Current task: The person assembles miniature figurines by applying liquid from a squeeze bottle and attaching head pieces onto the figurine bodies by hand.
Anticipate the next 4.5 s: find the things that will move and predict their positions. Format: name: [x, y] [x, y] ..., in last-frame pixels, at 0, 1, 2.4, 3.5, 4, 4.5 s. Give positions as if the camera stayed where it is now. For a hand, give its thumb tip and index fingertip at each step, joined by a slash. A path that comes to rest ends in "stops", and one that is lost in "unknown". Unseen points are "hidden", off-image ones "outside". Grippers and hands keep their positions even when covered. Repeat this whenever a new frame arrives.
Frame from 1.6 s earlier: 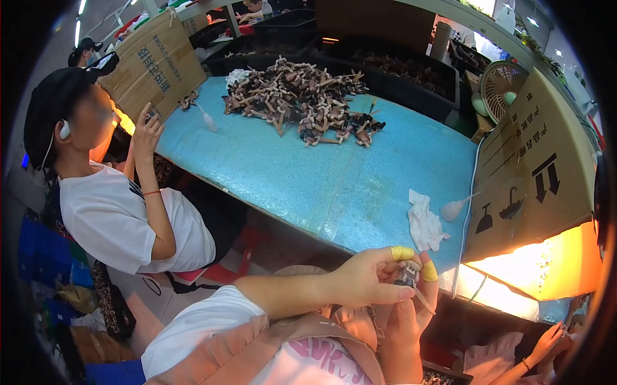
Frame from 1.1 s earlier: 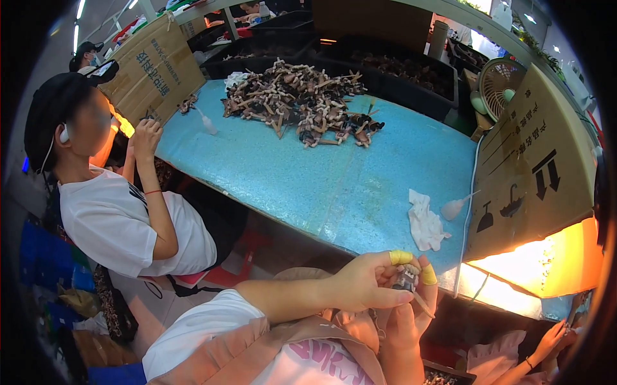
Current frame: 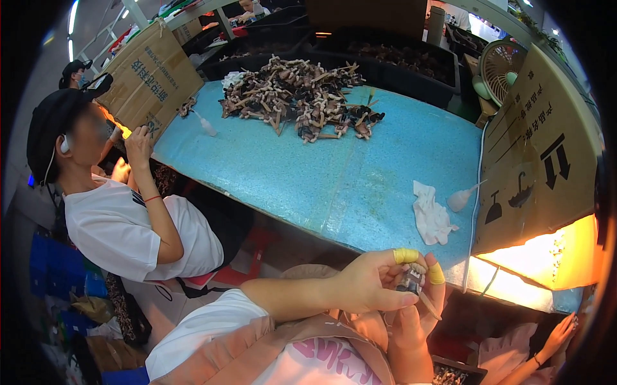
translucent squeeze bottle: [460, 200] [460, 200] [459, 196] [447, 242] [450, 263] [454, 282]
miniature figurine with sword: [412, 280] [410, 329] hidden hidden hidden hidden
miniature figurine with sword: hidden hidden hidden [382, 171] [400, 190] [403, 272]
left hand: [413, 300]/[428, 270] [394, 365]/[436, 300] [373, 153]/[379, 137] [383, 171]/[384, 147] [384, 181]/[406, 182] [401, 287]/[417, 259]

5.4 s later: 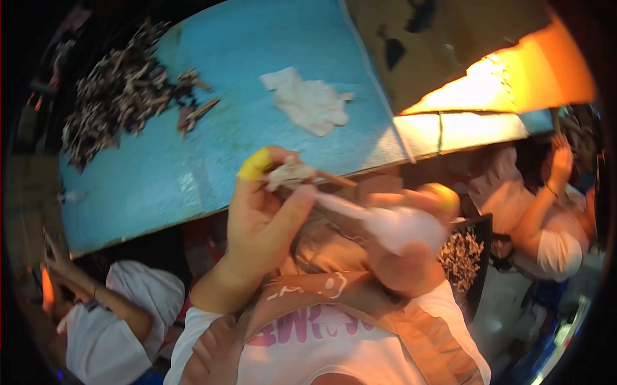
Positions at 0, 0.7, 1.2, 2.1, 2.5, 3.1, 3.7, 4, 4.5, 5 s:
translucent squeeze bottle: [397, 228] [380, 284] [379, 283] [388, 280] [391, 277] [381, 271] [319, 53] [335, 56] stops
miniature figurine with sword: [292, 176] [303, 184] [303, 184] [302, 186] [299, 182] [295, 184] [262, 184] [259, 175] [285, 183] [342, 196]
right hand: [407, 244]/[401, 194] [385, 298]/[411, 303] [384, 297]/[406, 301] [396, 296]/[412, 297] [394, 294]/[412, 296] [399, 293]/[407, 286] [322, 67]/[329, 52] [359, 92]/[365, 78] [425, 61]/[426, 59] [362, 205]/[393, 186]

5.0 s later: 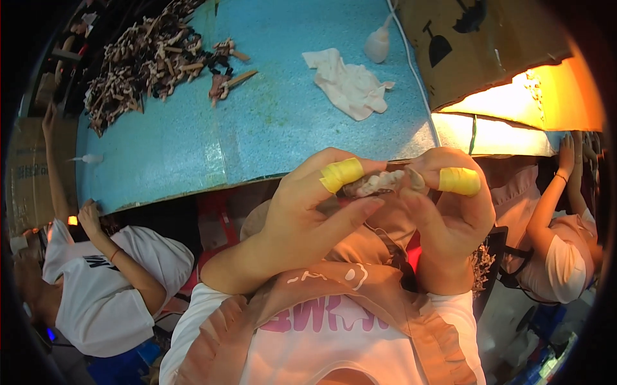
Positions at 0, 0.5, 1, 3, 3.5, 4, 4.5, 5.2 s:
miniature figurine with sword: [376, 184] [365, 191] [363, 199] [371, 199] [366, 202] [374, 205] [366, 198] [354, 205]
small beige head piece: [415, 180] [386, 187] [376, 207] [372, 176] [369, 178] [378, 182] [369, 193] [353, 207]
left hand: [368, 203]/[377, 163] [362, 207]/[371, 166] [357, 222]/[377, 177] [372, 236]/[372, 155] [368, 258]/[369, 164] [371, 262]/[376, 162] [357, 214]/[360, 139] [359, 216]/[363, 144]
right hand: [396, 195]/[431, 180] [381, 203]/[403, 191] [372, 215]/[375, 218] [358, 242]/[382, 170] [363, 242]/[389, 165] [366, 246]/[391, 177] [368, 207]/[382, 175] [370, 205]/[366, 186]

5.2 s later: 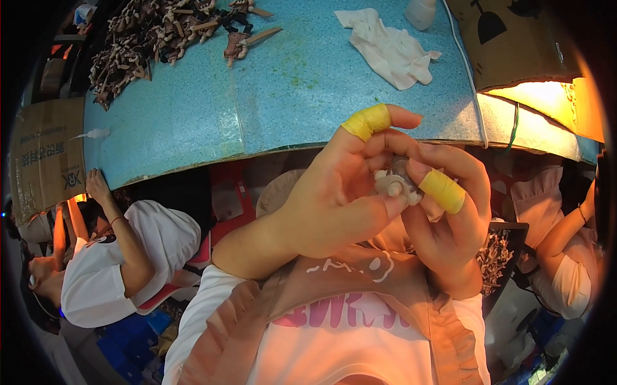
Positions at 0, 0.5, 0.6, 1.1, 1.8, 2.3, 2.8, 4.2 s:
translucent squeeze bottle: [420, 12] [420, 12] [420, 12] [420, 12] [420, 12] [420, 12] [420, 12] [490, 216]
miniature figurine with sword: [395, 185] [356, 157] [341, 152] [349, 132] [371, 140] [318, 110] hidden hidden
miniature figurine with sword: [236, 44] [236, 44] [236, 44] [236, 44] [236, 44] [236, 44] [236, 44] [370, 116]
crumpled white tissue: [389, 50] [389, 50] [359, 30] [381, 126] [425, 152] [395, 35] [392, 56] [392, 56]
small beige head piece: [394, 187] [362, 183] [347, 178] [366, 159] [379, 161] [330, 118] hidden hidden
left hand: [402, 199]/[410, 113] [367, 188]/[344, 85] [355, 183]/[325, 82] [364, 165]/[346, 75] [376, 164]/[355, 71] [321, 124]/[308, 59] unknown
right hand: [411, 186]/[414, 163] [396, 62]/[386, 32] [384, 61]/[374, 45] [388, 168]/[387, 148] [445, 176]/[453, 160] [416, 70]/[415, 43] [415, 66]/[424, 42] [490, 243]/[502, 178]

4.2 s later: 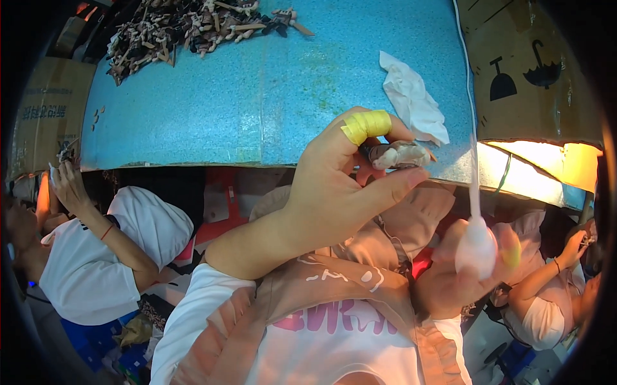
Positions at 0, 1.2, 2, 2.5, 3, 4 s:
translucent squeeze bottle: [475, 248] [447, 293] [456, 285] [455, 290] [491, 150] [446, 71]
miniature figurine with sword: [395, 156] [398, 167] [402, 168] [401, 169] [385, 154] [394, 166]
left hand: [412, 183]/[407, 136] [404, 179]/[402, 141] [398, 179]/[408, 141] [402, 186]/[406, 145] [401, 174]/[394, 131] [380, 174]/[388, 147]
right hand: [473, 270]/[488, 219] [441, 317]/[459, 315] [449, 307]/[467, 302] [449, 313]/[465, 308] [480, 164]/[486, 146] [497, 97]/[495, 95]

